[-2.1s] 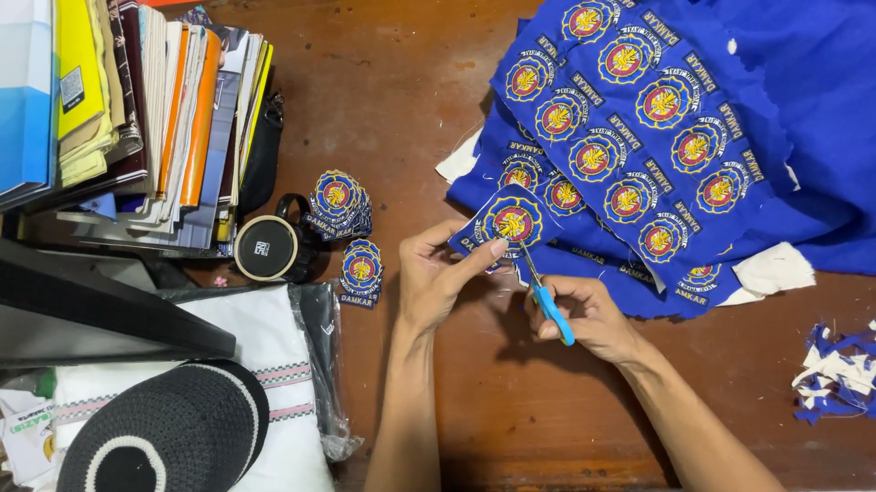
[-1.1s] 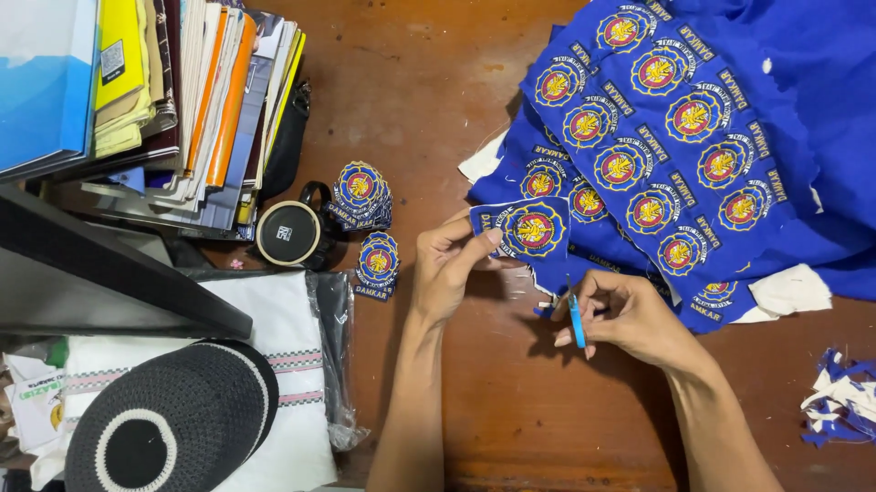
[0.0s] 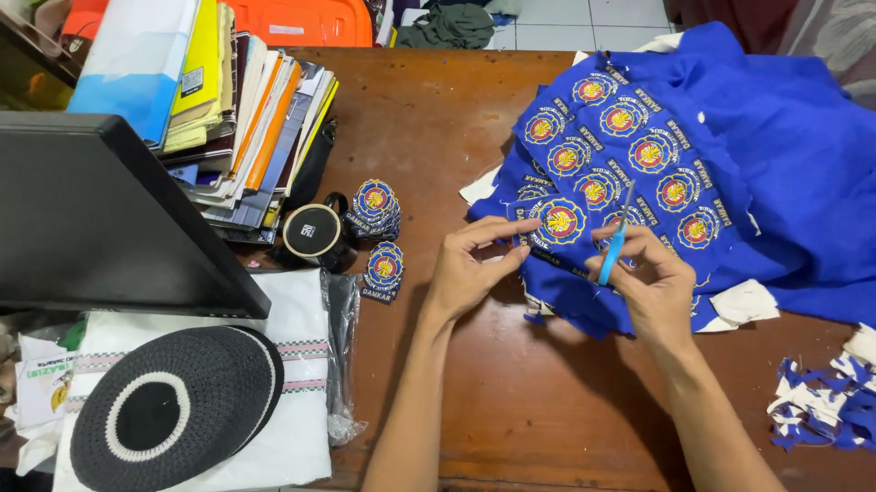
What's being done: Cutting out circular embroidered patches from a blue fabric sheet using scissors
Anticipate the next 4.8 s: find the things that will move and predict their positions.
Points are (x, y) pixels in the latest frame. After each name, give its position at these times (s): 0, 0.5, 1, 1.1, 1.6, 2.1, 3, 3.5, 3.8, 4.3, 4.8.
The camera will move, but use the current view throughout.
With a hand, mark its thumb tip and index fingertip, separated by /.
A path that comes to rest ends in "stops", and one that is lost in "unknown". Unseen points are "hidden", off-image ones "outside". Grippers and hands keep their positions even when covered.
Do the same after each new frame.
blue-handled scissors: (616, 242) (616, 262) (597, 277) (595, 279) (583, 283) (605, 300) (569, 339) stops
blue fabric piece with one embroidered patch: (558, 224) (591, 256) (580, 276) (578, 278) (563, 280) stops
left hand: (533, 250)/(534, 216) (577, 276)/(579, 245) (566, 281)/(563, 261) (570, 287)/(563, 263) (541, 270)/(542, 253) (528, 280)/(534, 261) (536, 281)/(539, 265) (534, 283)/(539, 267) (534, 284)/(538, 268) (529, 281)/(535, 266) (527, 281)/(534, 265)
right hand: (586, 267)/(597, 267) (590, 272)/(616, 277) (578, 291)/(606, 294) (579, 294)/(605, 296) (570, 298)/(591, 298) (586, 330)/(613, 330) (565, 374)/(581, 374) (563, 375)/(581, 375) (562, 376)/(580, 374) (557, 377)/(582, 371) (559, 373)/(587, 371)

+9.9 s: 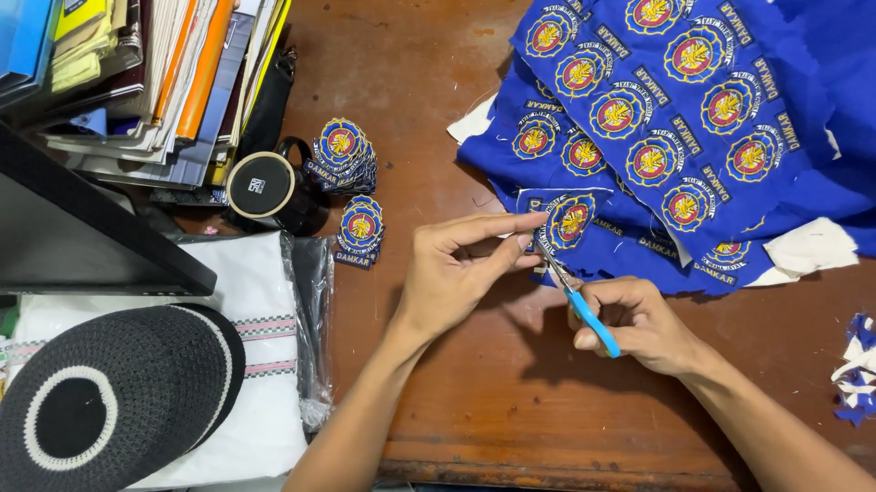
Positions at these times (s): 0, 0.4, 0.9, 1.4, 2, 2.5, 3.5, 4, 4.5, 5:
blue fabric piece with one embroidered patch: (567, 221) (567, 222) (564, 221) (567, 222) (566, 224) (568, 223) (547, 194) stops
left hand: (530, 240)/(541, 217) (529, 240)/(538, 217) (529, 239)/(539, 217) (529, 240)/(540, 217) (529, 241)/(540, 218) (529, 241)/(541, 218) (526, 229)/(529, 201) stops
right hand: (568, 342)/(593, 342) (565, 339)/(594, 341) (568, 343)/(594, 344) (565, 340)/(596, 342) (568, 343)/(596, 344) (566, 338)/(597, 342) (556, 335)/(582, 337) (552, 332)/(582, 334) stops

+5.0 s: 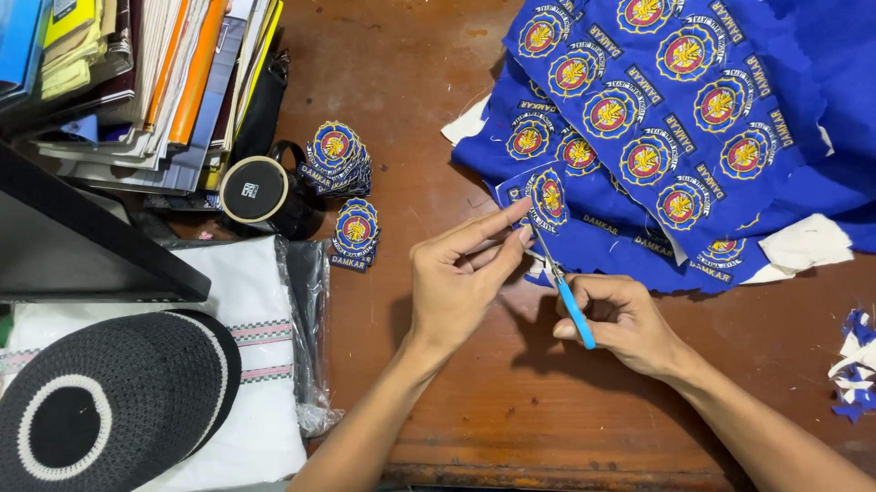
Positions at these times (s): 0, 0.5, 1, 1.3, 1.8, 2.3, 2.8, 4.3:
blue fabric piece with one embroidered patch: (542, 197) (543, 197) (546, 199) (545, 198) (544, 198) (545, 198) (537, 194) (507, 223)
left hand: (527, 235)/(523, 204) (528, 235)/(525, 205) (529, 235)/(526, 205) (528, 236)/(528, 204) (527, 234)/(524, 205) (527, 236)/(526, 206) (521, 228)/(517, 196) (538, 247)/(513, 221)

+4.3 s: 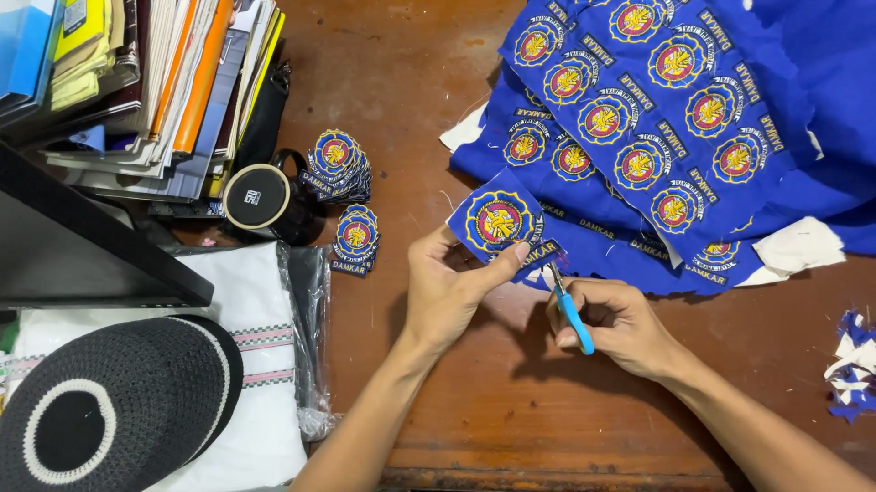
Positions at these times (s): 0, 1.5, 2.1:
blue fabric piece with one embroidered patch: (504, 227) (514, 258) (515, 258)
left hand: (534, 250)/(510, 225) (545, 253)/(529, 248) (545, 252)/(528, 245)
right hand: (546, 340)/(564, 338) (574, 355)/(575, 343) (575, 352)/(580, 342)

